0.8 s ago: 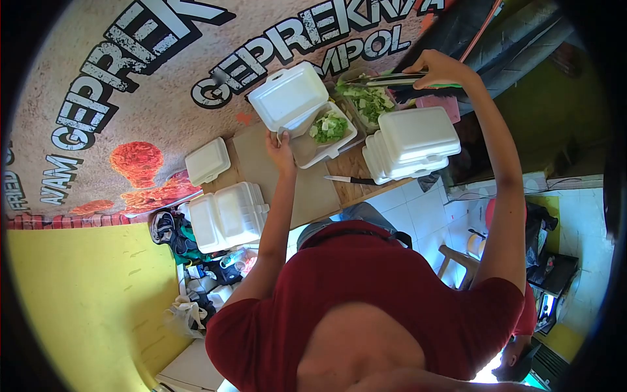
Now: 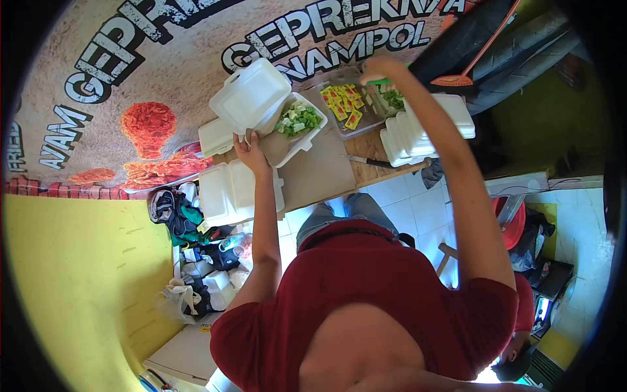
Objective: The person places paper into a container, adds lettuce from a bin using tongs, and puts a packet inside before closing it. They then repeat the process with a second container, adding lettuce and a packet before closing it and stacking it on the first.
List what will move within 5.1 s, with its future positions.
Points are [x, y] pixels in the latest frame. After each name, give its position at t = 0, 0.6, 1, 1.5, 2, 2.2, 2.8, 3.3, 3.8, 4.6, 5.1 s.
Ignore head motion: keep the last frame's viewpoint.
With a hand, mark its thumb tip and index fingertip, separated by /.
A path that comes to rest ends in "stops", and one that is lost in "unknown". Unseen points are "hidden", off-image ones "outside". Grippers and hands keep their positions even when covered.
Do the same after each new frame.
white foam clamshell container: [271, 115] [275, 125] [282, 123] [290, 126] [301, 139] [307, 147] stops
metal tongs with green handle: [373, 86] [349, 123] stops
yellow sauce packet: hidden hidden hidden [296, 126] [303, 157] [305, 168] [320, 147] [311, 165] stops
brown paper liner: [274, 146] [271, 157] [280, 154] [292, 158] [303, 172] [309, 181] [298, 162] [306, 153] [293, 167] [297, 165] [298, 163]
left hand: [255, 134]/[237, 131] [255, 142]/[242, 136] [263, 138]/[250, 132] [274, 142]/[259, 136] [283, 152]/[271, 147] [289, 160]/[279, 155] [307, 178]/[301, 162] [322, 177]/[297, 150] [303, 183]/[282, 169] [306, 179]/[286, 164] [308, 180]/[288, 167]
right hand: [364, 83]/[376, 79] [341, 101]/[347, 91] [344, 98]/[346, 94] [309, 130]/[303, 120] [311, 156]/[310, 152] [314, 166]/[316, 160] [328, 149]/[331, 147] [315, 167]/[319, 161] [308, 134]/[304, 122] [336, 156]/[333, 146] [330, 164]/[326, 147]

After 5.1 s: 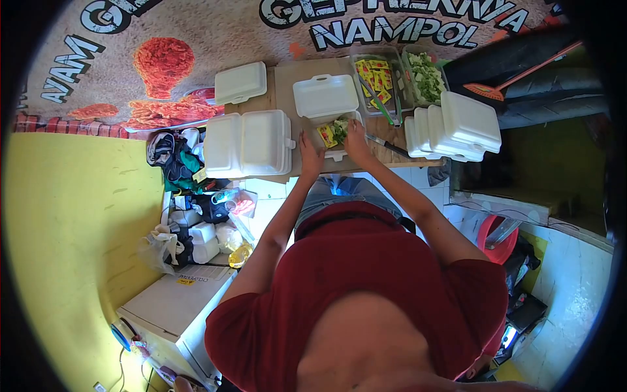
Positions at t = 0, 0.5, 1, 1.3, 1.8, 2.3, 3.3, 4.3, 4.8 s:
white foam clamshell container: [329, 116] [330, 115] [329, 115] [330, 115] [331, 116] [330, 116] [332, 133] [335, 127] [334, 126]
left hand: [322, 149]/[305, 131] [322, 150]/[307, 130] [317, 149]/[303, 130] [316, 149]/[302, 130] [321, 152]/[311, 137] [325, 157]/[305, 137] [313, 147]/[312, 147] [321, 144]/[322, 152] [322, 144]/[317, 150]
right hand: [349, 138]/[349, 120] [357, 125]/[356, 123] [354, 125]/[356, 122] [352, 128]/[356, 124] [355, 124]/[354, 121] [329, 78]/[325, 63] [347, 162]/[344, 154] [357, 146]/[356, 139] [352, 141]/[355, 132]

